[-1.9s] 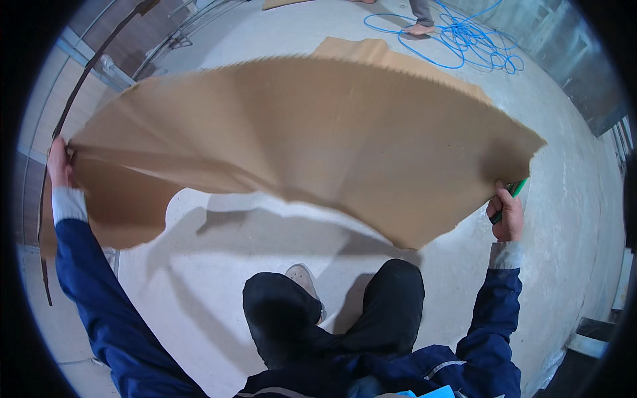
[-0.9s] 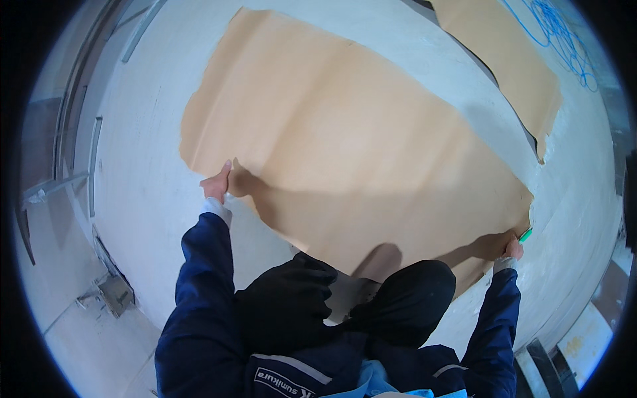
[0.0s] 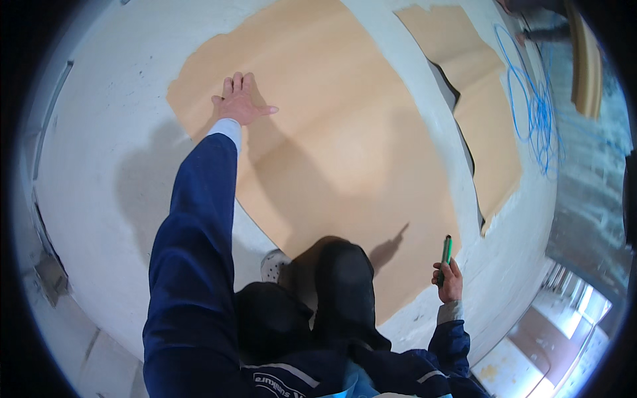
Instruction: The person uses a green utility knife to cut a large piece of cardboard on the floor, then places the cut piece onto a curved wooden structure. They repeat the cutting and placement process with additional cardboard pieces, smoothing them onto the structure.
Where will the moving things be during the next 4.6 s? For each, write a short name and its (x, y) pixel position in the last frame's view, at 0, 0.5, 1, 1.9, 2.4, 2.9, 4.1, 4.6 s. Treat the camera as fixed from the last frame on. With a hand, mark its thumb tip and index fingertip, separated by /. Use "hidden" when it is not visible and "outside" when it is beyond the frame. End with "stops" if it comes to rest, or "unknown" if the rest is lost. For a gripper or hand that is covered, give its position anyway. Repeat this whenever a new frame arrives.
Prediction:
green utility knife: (447, 254) (295, 49) (257, 31) (253, 31) (277, 56) (326, 120) (394, 235) (397, 247)
left hand: (272, 112)/(248, 73) (269, 93)/(241, 55) (273, 88)/(247, 47) (270, 88)/(246, 47) (269, 87)/(244, 46) (263, 85)/(242, 46) (314, 123)/(292, 93) (355, 209)/(359, 166)
right hand: (444, 263)/(443, 253) (305, 59)/(316, 69) (273, 43)/(264, 31) (263, 42)/(258, 30) (292, 72)/(285, 57) (342, 145)/(335, 122) (400, 252)/(394, 231) (402, 264)/(397, 243)

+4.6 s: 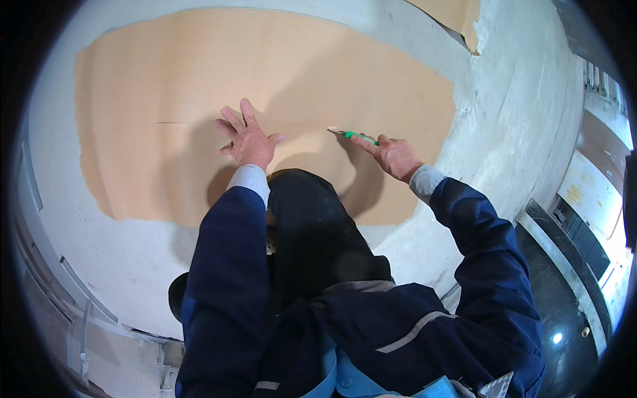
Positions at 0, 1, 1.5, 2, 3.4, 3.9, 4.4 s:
green utility knife: (358, 137) (440, 164) (469, 150) (302, 21) hidden hidden hidden
brown corrugated cardboard sheet: (274, 99) (274, 99) (274, 99) (251, 44) hidden hidden hidden
brown corrugated cardboard strip: hidden hidden (279, 165) (216, 163) outside hidden hidden
left hand: (279, 137)/(243, 101) (273, 136)/(235, 100) (261, 133)/(229, 106) (211, 201)/(217, 205) unknown
right hand: (380, 151)/(354, 135) (460, 178)/(442, 164) (466, 163)/(470, 152) (298, 28)/(309, 15) unknown

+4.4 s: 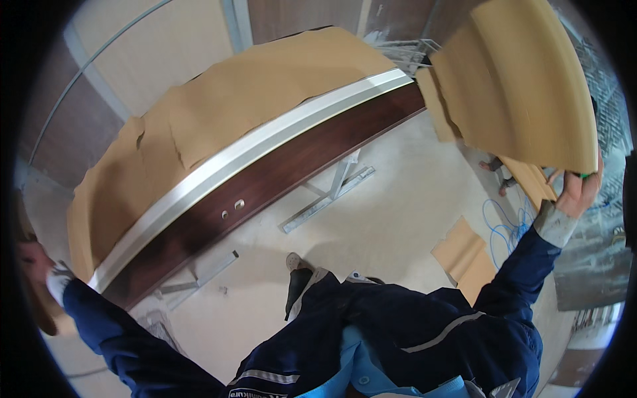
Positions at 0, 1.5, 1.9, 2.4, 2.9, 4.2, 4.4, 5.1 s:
green utility knife: (583, 175) (514, 17) (424, 127) (383, 173) (430, 127) (451, 103) (464, 126) (453, 100)
brown corrugated cardboard sheet: (518, 90) (397, 40) (341, 146) (336, 162) (338, 172) (357, 169) (358, 175) (351, 166)
left hand: (35, 260)/(31, 248) (301, 72)/(291, 77) (214, 200)/(212, 195) (205, 237)/(203, 239) (195, 249)/(196, 255) (179, 269)/(179, 274) (181, 271)/(181, 278) (177, 258)/(169, 262)
right hand: (595, 153)/(590, 136) (513, 0)/outside (409, 123)/(407, 128) (371, 172)/(370, 180) (419, 130)/(422, 138) (444, 103)/(450, 107) (455, 120)/(460, 128) (445, 101)/(450, 103)

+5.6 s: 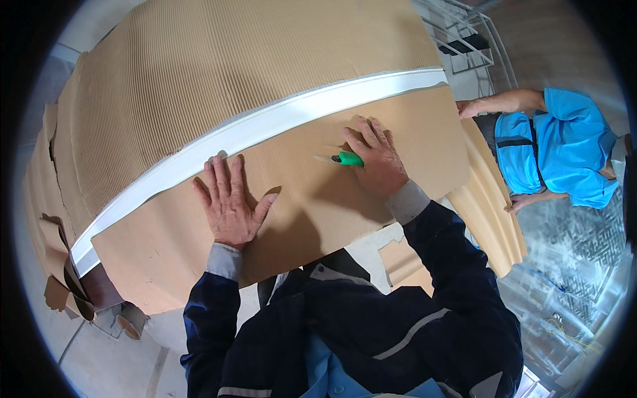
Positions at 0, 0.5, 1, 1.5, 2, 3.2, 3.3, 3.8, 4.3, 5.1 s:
green utility knife: (347, 159) (399, 129) (444, 94) (457, 92) (460, 91) (460, 95) (455, 93) (480, 148) (467, 175) (463, 181)
brown corrugated cardboard sheet: (294, 199) (309, 183) (299, 192) (268, 209) (278, 211) (262, 220) (271, 213) (280, 207) (265, 206) (284, 197)
left hand: (274, 194)/(233, 154) (227, 214)/(199, 179) (230, 218)/(199, 181) (214, 215)/(170, 194) unknown
right hand: (356, 158)/(347, 131) (395, 131)/(404, 111) (435, 94)/(448, 96) (449, 94)/(455, 90) (451, 92)/(458, 92) (448, 95)/(454, 92) (445, 94)/(453, 91) (469, 145)/(475, 150) (456, 170)/(455, 178) (451, 175)/(455, 175)

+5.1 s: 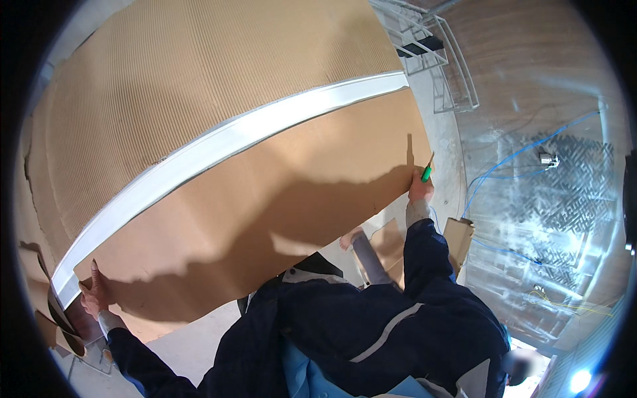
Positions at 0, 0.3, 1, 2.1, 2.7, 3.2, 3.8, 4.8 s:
green utility knife: (427, 173) (425, 174) (444, 163) (177, 366) hidden hidden hidden hidden
brown corrugated cardboard sheet: (264, 204) (265, 204) (157, 273) stops
brown corrugated cardboard strip: (48, 303) (48, 303) (48, 303) (48, 303) (51, 308) (49, 303) (73, 345) (61, 322)
left hand: (94, 265)/(78, 283) (94, 267)/(78, 284) (90, 291)/(79, 290) (208, 366)/(206, 365) (80, 367)/(79, 353) unknown
right hand: (415, 169)/(419, 168) (414, 170)/(417, 171) (448, 158)/(440, 158) (194, 375)/(180, 362) (200, 328)/(204, 322) (186, 347)/(190, 344) (68, 300)/(77, 303) outside/(105, 388)

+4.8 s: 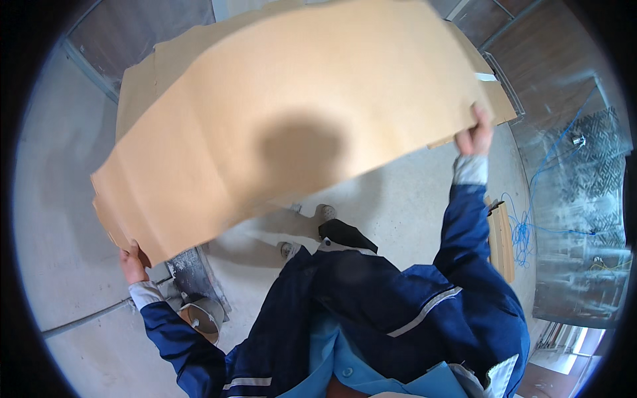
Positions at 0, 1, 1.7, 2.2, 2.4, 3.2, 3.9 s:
brown corrugated cardboard strip: (289, 124) (272, 201) (235, 202) (240, 200) (236, 203) (227, 208) (291, 174)
left hand: (131, 242)/(128, 234) (125, 289)/(120, 286) (122, 221)/(100, 221) (196, 200)/(173, 175) (185, 202)/(160, 182) (145, 211)/(123, 215) (237, 182)/(209, 156)
right hand: (477, 106)/(469, 95) (412, 187)/(410, 188) (333, 138)/(351, 111) (272, 160)/(276, 129) (273, 160)/(274, 128) (274, 161)/(272, 130) (279, 154)/(287, 125)

